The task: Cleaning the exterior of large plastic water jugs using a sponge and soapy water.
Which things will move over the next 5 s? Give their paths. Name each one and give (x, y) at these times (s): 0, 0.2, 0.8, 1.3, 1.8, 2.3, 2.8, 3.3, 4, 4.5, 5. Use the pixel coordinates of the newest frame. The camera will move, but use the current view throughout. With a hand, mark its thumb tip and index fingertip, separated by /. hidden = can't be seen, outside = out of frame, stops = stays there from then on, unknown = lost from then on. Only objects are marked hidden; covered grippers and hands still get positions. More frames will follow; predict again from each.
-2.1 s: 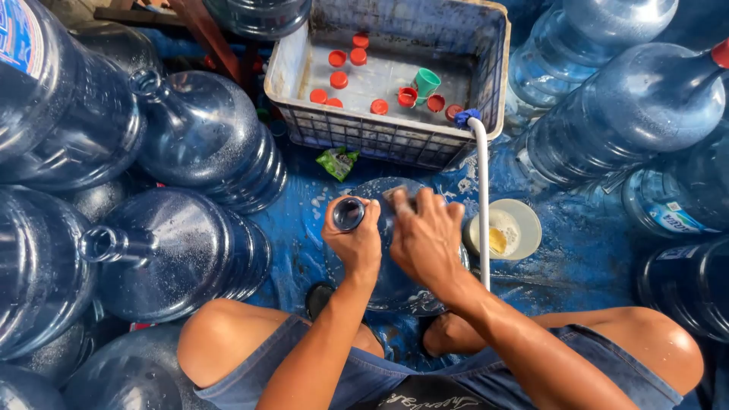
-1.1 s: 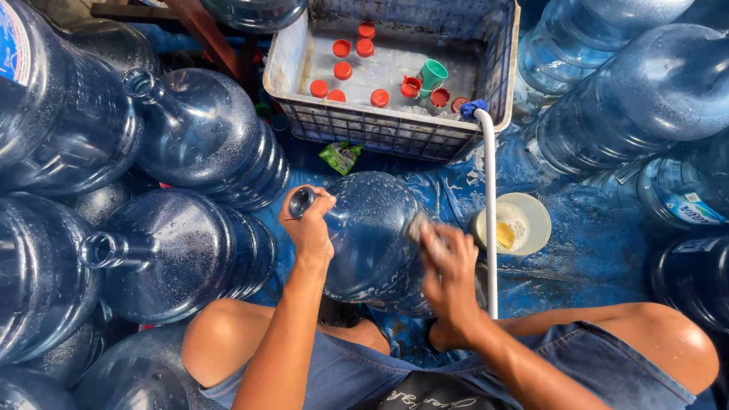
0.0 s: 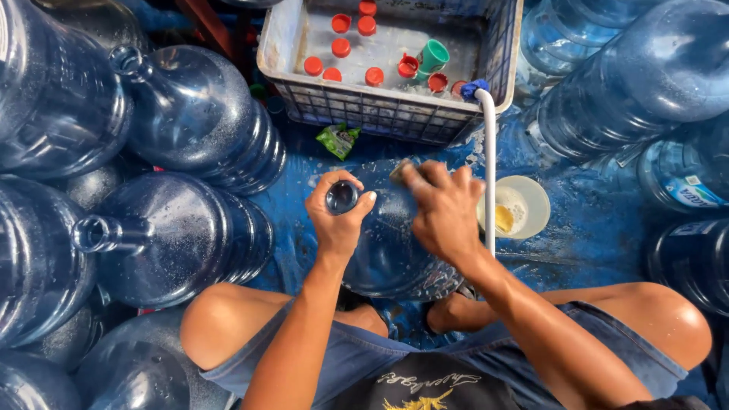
large blue plastic water jug: (390, 233) (392, 234) (387, 244) (394, 246) (394, 230) (395, 227) (387, 218) (389, 219) (401, 237) (398, 234) (393, 247)
gray-brown scouring pad: (403, 173) (406, 179) (399, 222) (403, 208) (410, 252) (440, 206) (422, 213) (421, 200) (402, 215) (442, 216) (431, 212)
left hand: (376, 194)/(356, 185) (367, 193)/(342, 180) (374, 226)/(361, 212) (382, 224)/(371, 210) (364, 203)/(348, 190) (359, 202)/(339, 184) (338, 186)/(315, 172) (362, 216)/(347, 188) (384, 219)/(365, 207) (360, 190)/(335, 180) (357, 211)/(340, 198)
right hand: (425, 201)/(399, 166) (434, 208)/(405, 176) (437, 246)/(395, 214) (436, 237)/(399, 199) (437, 278)/(410, 250) (451, 231)/(441, 205) (432, 235)/(424, 210) (445, 228)/(420, 196) (440, 234)/(395, 209) (458, 240)/(442, 215) (450, 242)/(431, 211)

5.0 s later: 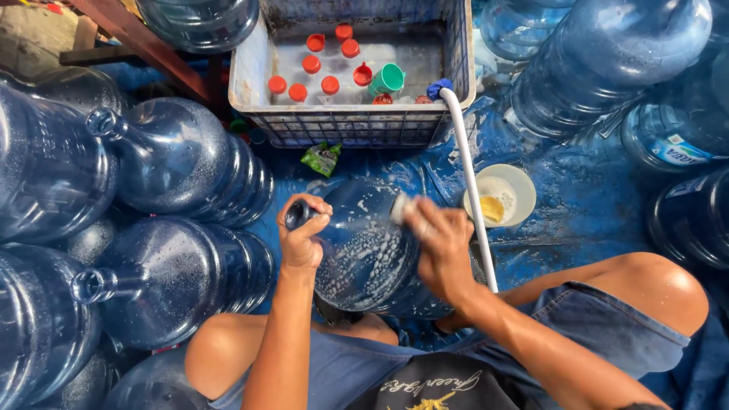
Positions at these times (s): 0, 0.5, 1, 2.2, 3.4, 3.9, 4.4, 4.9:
large blue plastic water jug: (374, 248) (369, 250) (367, 252) (376, 235) (366, 231) (370, 227) (372, 240) (373, 232)
gray-brown scouring pad: (402, 208) (362, 236) (348, 230) (395, 180) (374, 269) (384, 225) (380, 190) (347, 255)
left hand: (332, 219)/(314, 210) (333, 227)/(316, 215) (334, 228)/(318, 215) (354, 233)/(339, 222) (309, 203)/(289, 200) (323, 229)/(298, 215) (338, 240)/(318, 225) (335, 234)/(318, 216)
right hand: (426, 235)/(402, 208) (403, 240)/(351, 227) (393, 238)/(336, 223) (425, 202)/(391, 172) (400, 280)/(372, 271) (417, 246)/(380, 220) (409, 209)/(372, 183) (396, 271)/(343, 254)

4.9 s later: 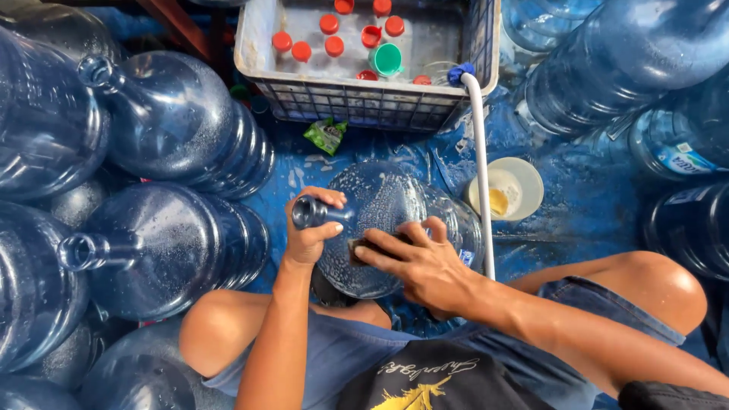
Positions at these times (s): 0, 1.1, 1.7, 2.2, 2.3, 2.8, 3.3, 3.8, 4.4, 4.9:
large blue plastic water jug: (387, 228) (383, 230) (375, 240) (379, 240) (379, 235) (387, 234) (393, 221) (387, 214) (382, 202) (381, 198)
gray-brown scouring pad: (360, 249) (372, 242) (394, 207) (358, 178) (373, 161) (506, 183) (513, 191) (417, 218) (518, 179) hidden
yellow sponge: (498, 202) (498, 202) (498, 202) (498, 202) (498, 202) (498, 202) (498, 202) (498, 202) (498, 202) (477, 198)
left hand: (348, 227)/(331, 206) (325, 201)/(299, 188) (334, 239)/(314, 220) (333, 236)/(316, 219) (329, 232)/(311, 216) (320, 235)/(299, 213) (308, 200)/(286, 187) (303, 210)/(284, 204) (319, 216)/(286, 199) (305, 198)/(274, 184)
right hand: (408, 270)/(358, 249) (407, 252)/(363, 234) (434, 226)/(395, 203) (394, 184)/(349, 170) (400, 172)/(371, 157) (508, 199)/(506, 191) (515, 199)/(519, 200) (408, 246)/(416, 216) (517, 181)/(520, 180) (506, 196)/(506, 196)

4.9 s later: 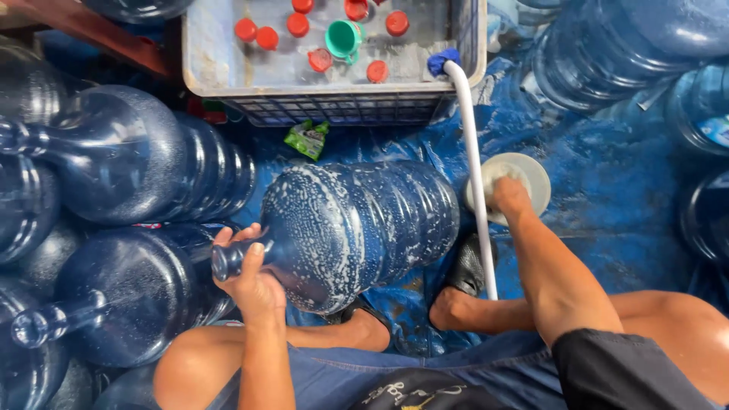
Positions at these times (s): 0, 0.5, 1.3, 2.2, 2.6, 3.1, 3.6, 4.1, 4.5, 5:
large blue plastic water jug: (347, 230) (339, 235) (345, 250) (344, 253) (341, 229) (340, 216) (342, 219) (351, 232) (356, 258) (347, 242)
yellow sponge: (461, 209) (412, 222) hidden (349, 179) (372, 261) (363, 258) (389, 214) (357, 215) (364, 182) (374, 184)
left hand: (263, 244)/(229, 233) (282, 226)/(257, 232) (298, 244)/(273, 243) (283, 247)/(257, 246) (245, 225)/(229, 236) (252, 205)/(237, 223) (260, 219)/(240, 229) (267, 222)/(238, 227) (293, 251)/(263, 247) (284, 262)/(250, 252)
right hand: (498, 192)/(499, 192) (403, 215)/(430, 186) (320, 167)/(316, 186) (354, 175)/(345, 185) (363, 294)/(371, 254) (352, 291)/(361, 253) (375, 242)/(400, 199) (356, 247)/(347, 206) (363, 186)/(358, 194) (369, 188)/(372, 168)

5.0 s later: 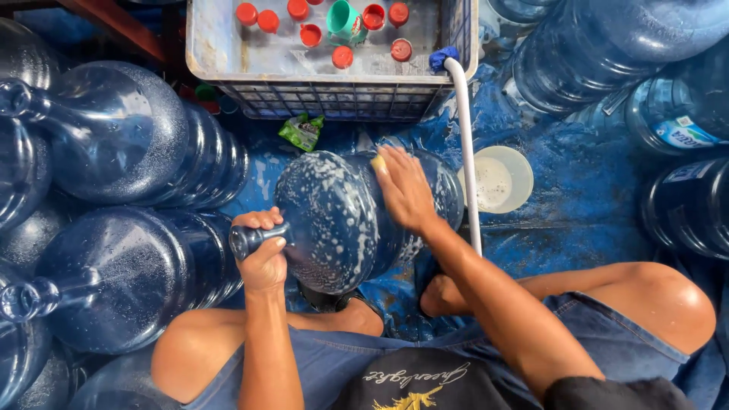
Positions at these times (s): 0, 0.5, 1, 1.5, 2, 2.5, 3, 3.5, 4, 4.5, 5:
large blue plastic water jug: (353, 221) (355, 225) (357, 230) (357, 234) (357, 240) (354, 234) (352, 233) (349, 219) (341, 237) (344, 238) (338, 221)
yellow sponge: (379, 165) (368, 159) (402, 192) (346, 172) (376, 172) (391, 179) (397, 168) (424, 179) (412, 191) (423, 223) (403, 175)
left hand: (289, 240)/(255, 229) (292, 236)/(261, 228) (285, 226)/(253, 224) (273, 234)/(245, 231) (284, 244)/(253, 233) (254, 235)/(235, 234) (258, 234)/(239, 235) (286, 249)/(252, 230) (251, 226)/(225, 228) (242, 235)/(219, 237) (263, 234)/(226, 214)
right hand: (375, 168)/(377, 150) (366, 165)/(358, 159) (400, 204)/(403, 177) (353, 182)/(340, 166) (380, 178)/(373, 183) (392, 189)/(383, 176) (401, 174)/(395, 164) (424, 187)/(426, 163) (411, 193)/(413, 177) (418, 236)/(424, 209) (403, 189)/(396, 168)

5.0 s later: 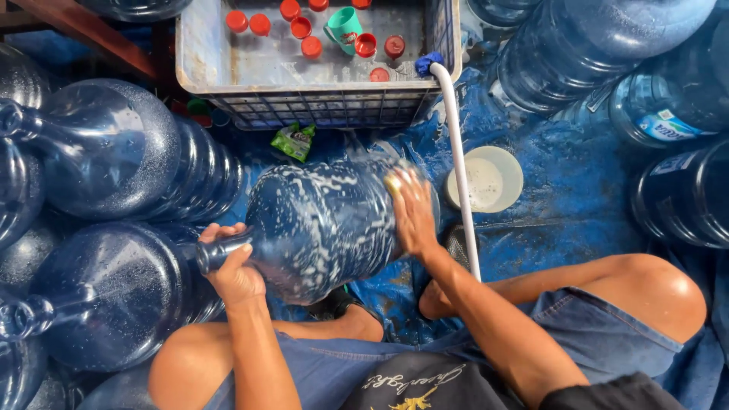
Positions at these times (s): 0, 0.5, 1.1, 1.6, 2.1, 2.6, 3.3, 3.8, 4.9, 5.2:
large blue plastic water jug: (330, 230) (333, 239) (337, 246) (336, 242) (329, 228) (328, 228) (331, 236) (328, 191) (355, 217) (356, 210)
yellow sponge: (393, 181) (385, 175) (398, 195) (412, 227) (413, 209) (411, 208) (364, 169) (497, 184) (446, 171) hidden
left hand: (255, 247)/(217, 230) (250, 240)/(223, 242) (257, 242)/(227, 239) (253, 232)/(225, 235) (259, 245)/(223, 242) (254, 245)/(218, 243) (259, 250)/(222, 243) (200, 259)/(189, 255) (286, 211)/(263, 175) (355, 236)/(334, 188)
right hand: (394, 195)/(385, 175) (383, 176)/(377, 174) (393, 198)/(393, 183) (409, 233)/(404, 228) (405, 138)/(400, 142) (406, 220)/(413, 194) (361, 183)/(351, 166) (511, 180)/(510, 159) (420, 179)/(426, 151) (490, 159)/(488, 157)

